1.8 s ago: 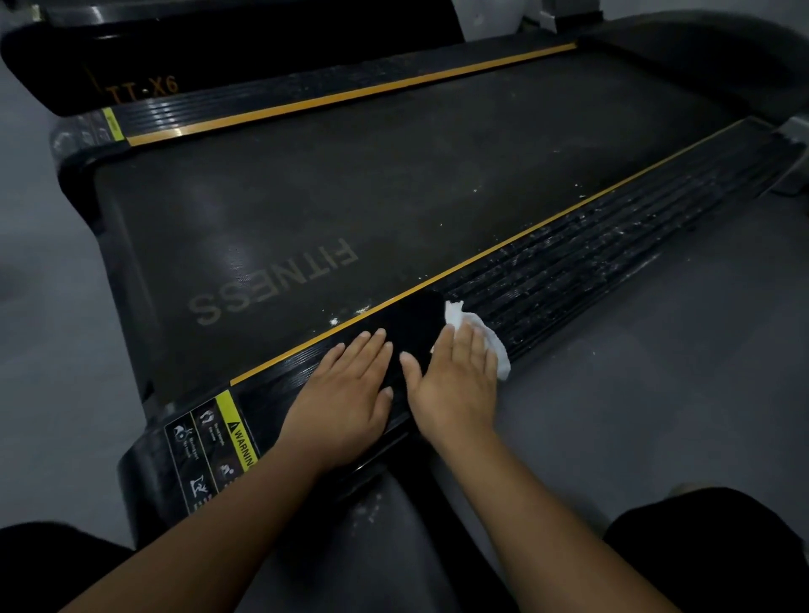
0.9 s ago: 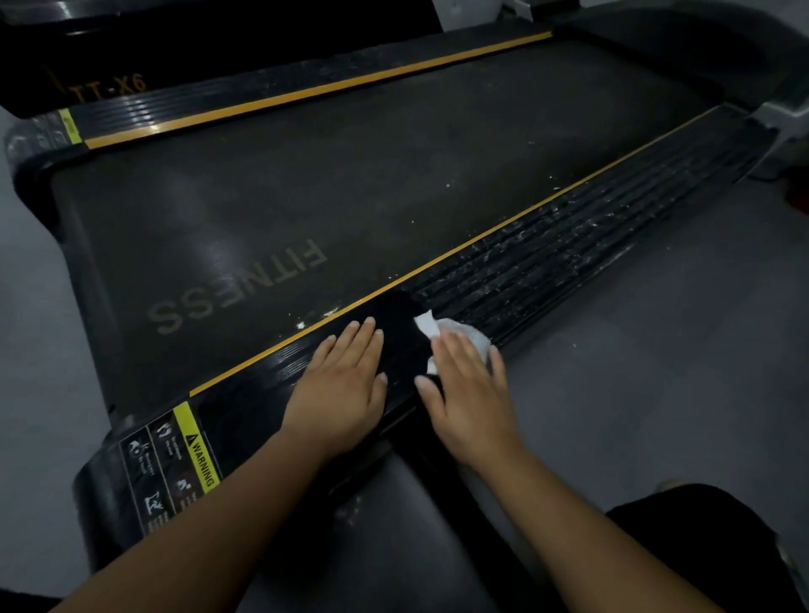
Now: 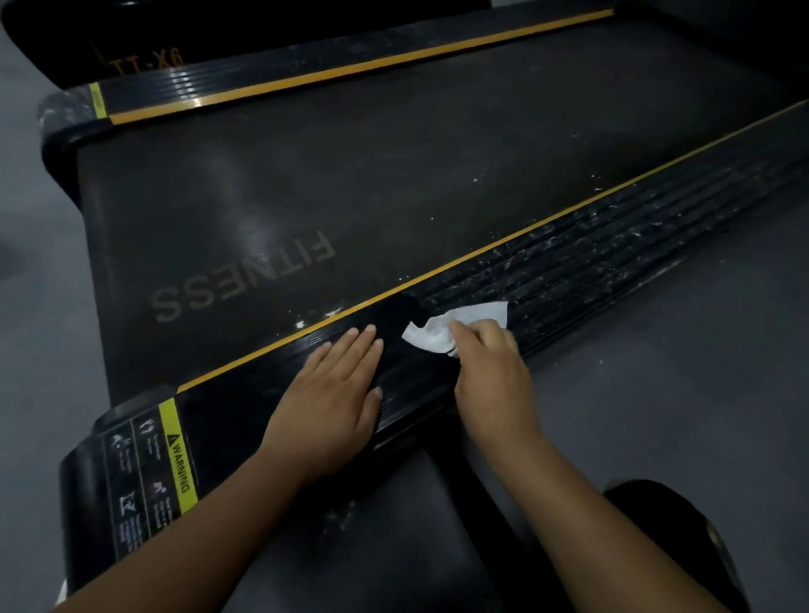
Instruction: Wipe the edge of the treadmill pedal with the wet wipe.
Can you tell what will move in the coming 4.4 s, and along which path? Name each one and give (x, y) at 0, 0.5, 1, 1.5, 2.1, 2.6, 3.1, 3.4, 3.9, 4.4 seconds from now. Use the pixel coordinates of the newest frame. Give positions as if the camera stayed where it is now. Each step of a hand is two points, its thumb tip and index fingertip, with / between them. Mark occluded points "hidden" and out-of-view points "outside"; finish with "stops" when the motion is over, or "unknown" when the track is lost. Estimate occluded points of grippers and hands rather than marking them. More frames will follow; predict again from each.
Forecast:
white wet wipe: (456, 326) (476, 325) (441, 358) (463, 322) (434, 314) (452, 315) (429, 300) (440, 288) (427, 291) (411, 294)
left hand: (378, 385)/(380, 333) (389, 368)/(391, 327) (389, 369)/(392, 328) (393, 368)/(394, 325) (395, 366)/(398, 319) (395, 363)/(398, 321) (391, 358)/(383, 313) (386, 355)/(379, 311) stops
right hand: (478, 372)/(457, 336) (427, 361)/(466, 331) (407, 419)/(432, 371) (426, 362)/(452, 331) (426, 351)/(417, 324) (428, 357)/(437, 317) (396, 342)/(409, 302) (400, 321)/(418, 285) (410, 316)/(411, 289) (389, 320)/(395, 294)

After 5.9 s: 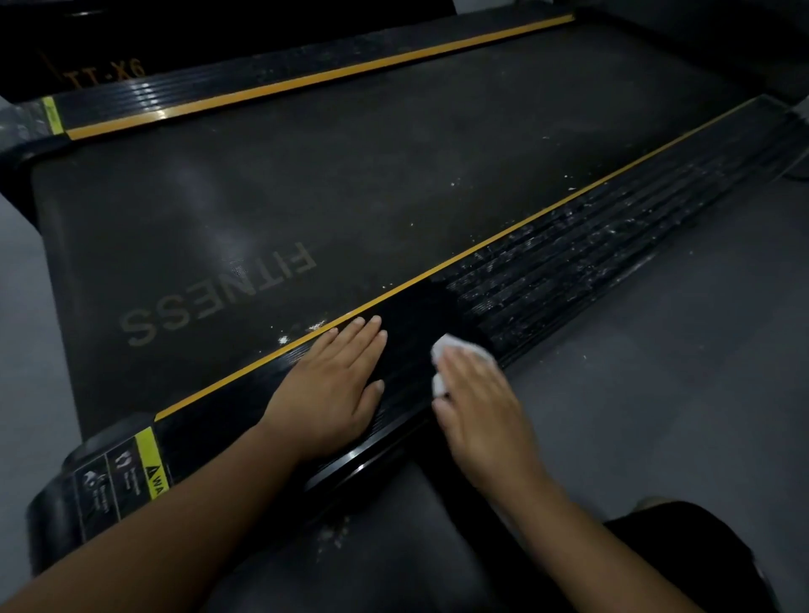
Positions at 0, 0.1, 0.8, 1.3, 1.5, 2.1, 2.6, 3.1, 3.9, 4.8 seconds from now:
white wet wipe: (458, 353) (471, 334) (449, 350) (458, 332) (453, 352) (449, 361) (474, 332) (472, 333) (474, 305) (502, 318)
left hand: (383, 378)/(385, 324) (386, 378)/(391, 323) (396, 373)/(399, 319) (403, 370)/(406, 318) (403, 369)/(407, 318) (403, 368)/(407, 317) (415, 362)/(416, 314) (423, 349)/(425, 304) stops
right hand: (439, 395)/(439, 354) (459, 366)/(448, 334) (484, 376)/(466, 353) (432, 370)/(458, 336) (441, 392)/(456, 353) (444, 404)/(451, 363) (462, 361)/(472, 331) (470, 363)/(473, 335) (450, 330)/(468, 302) (483, 345)/(504, 313)

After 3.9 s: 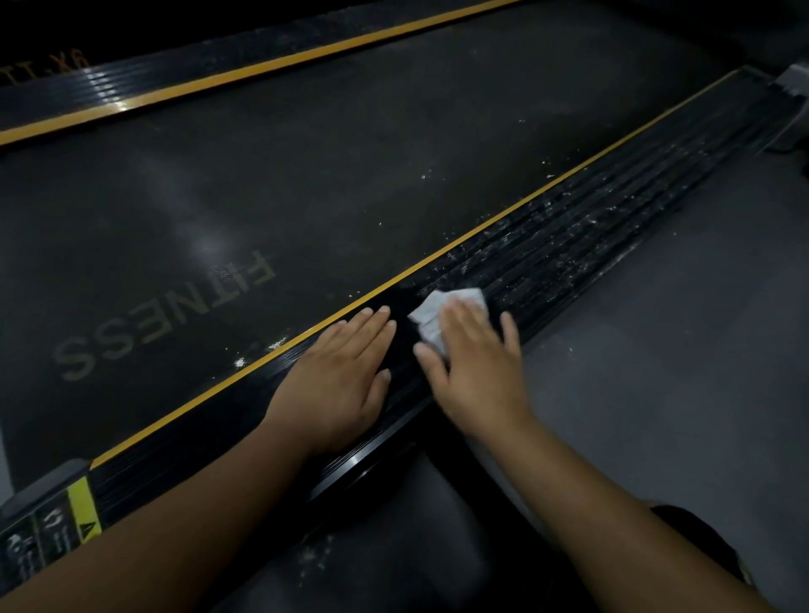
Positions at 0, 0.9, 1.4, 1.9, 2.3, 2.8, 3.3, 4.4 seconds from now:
white wet wipe: (446, 313) (478, 326) (432, 355) (462, 300) (467, 290) (455, 292) (425, 295) (416, 286)
right hand: (419, 344)/(440, 310) (457, 358)/(480, 319) (410, 399)/(428, 353) (442, 332)/(459, 295) (443, 313)/(460, 284) (433, 331)/(446, 298) (405, 329)/(411, 297) (402, 317)/(404, 286)

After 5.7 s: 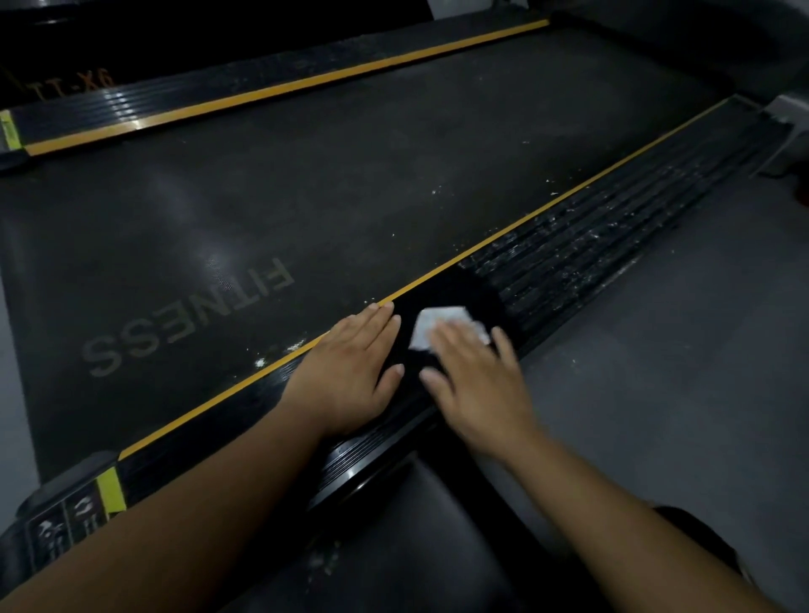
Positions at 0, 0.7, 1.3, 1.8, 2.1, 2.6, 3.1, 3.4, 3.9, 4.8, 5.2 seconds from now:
white wet wipe: (445, 327) (480, 302) (459, 293) (434, 321) (438, 334) (488, 318) (449, 347) (440, 363) (456, 351) (493, 322) (481, 333)
left hand: (400, 363)/(393, 317) (402, 363)/(396, 311) (402, 364)/(396, 311) (401, 362)/(397, 310) (402, 363)/(397, 308) (400, 364)/(396, 312) (400, 363)/(397, 312) (400, 363)/(396, 314) (401, 363)/(398, 312) (449, 372)/(449, 323) (450, 370)/(451, 321)
right hand: (427, 372)/(435, 337) (458, 330)/(467, 301) (434, 313)/(439, 293) (457, 333)/(430, 320) (460, 358)/(446, 327) (446, 349)/(462, 324) (451, 381)/(440, 347) (432, 389)/(424, 358) (444, 392)/(447, 364) (470, 369)/(474, 327) (464, 362)/(473, 350)

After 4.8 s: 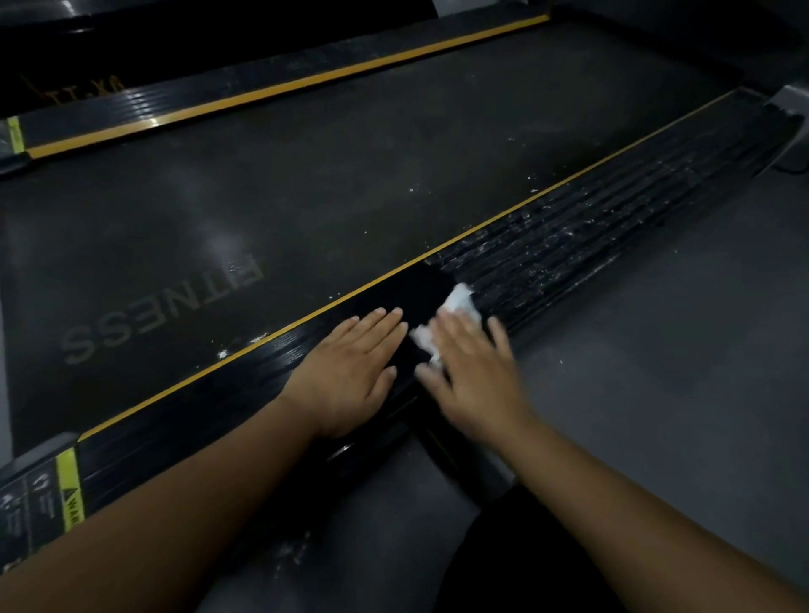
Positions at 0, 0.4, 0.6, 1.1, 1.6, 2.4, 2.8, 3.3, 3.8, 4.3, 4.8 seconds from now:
white wet wipe: (447, 319) (435, 329) (460, 311) (489, 300) (488, 279) (477, 300) (479, 304) (496, 282) (475, 288) (491, 271) (490, 278)
left hand: (395, 367)/(405, 319) (396, 365)/(406, 317) (424, 338)/(439, 298) (428, 343)/(435, 302) (440, 335)/(440, 292) (443, 330)/(441, 296) (443, 334)/(438, 299) (443, 327)/(439, 292) (444, 327)/(421, 293) (424, 332)/(426, 290) (432, 327)/(436, 291)
right hand: (419, 365)/(434, 324) (412, 357)/(431, 346) (425, 335)/(442, 309) (492, 311)/(485, 291) (465, 313)/(476, 289) (454, 337)/(464, 295) (450, 362)/(460, 323) (481, 330)/(480, 290) (474, 329)/(461, 308) (444, 303)/(455, 271) (451, 304)/(464, 280)

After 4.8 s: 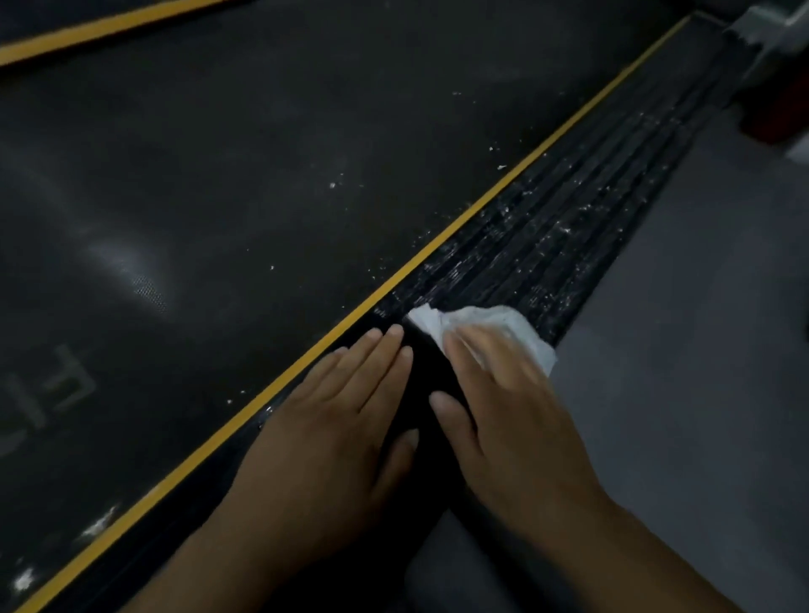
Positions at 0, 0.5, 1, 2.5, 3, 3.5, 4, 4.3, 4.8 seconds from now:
white wet wipe: (484, 332) (464, 352) (439, 322) (425, 299) (482, 315) (510, 347) (504, 340) (501, 328) (509, 322)
left hand: (409, 432)/(401, 356) (398, 428)/(385, 350) (387, 443)/(376, 349) (368, 459)/(351, 348) (379, 449)/(366, 339) (417, 396)/(421, 302) (420, 384)/(425, 300) (414, 392)/(422, 311) (394, 388)/(426, 316)
right hand: (433, 390)/(441, 334) (404, 423)/(427, 351) (373, 379)/(406, 310) (363, 349)/(376, 290) (425, 366)/(440, 305) (455, 413)/(462, 352) (443, 399)/(455, 351) (483, 393)/(464, 354) (434, 291)/(503, 298)

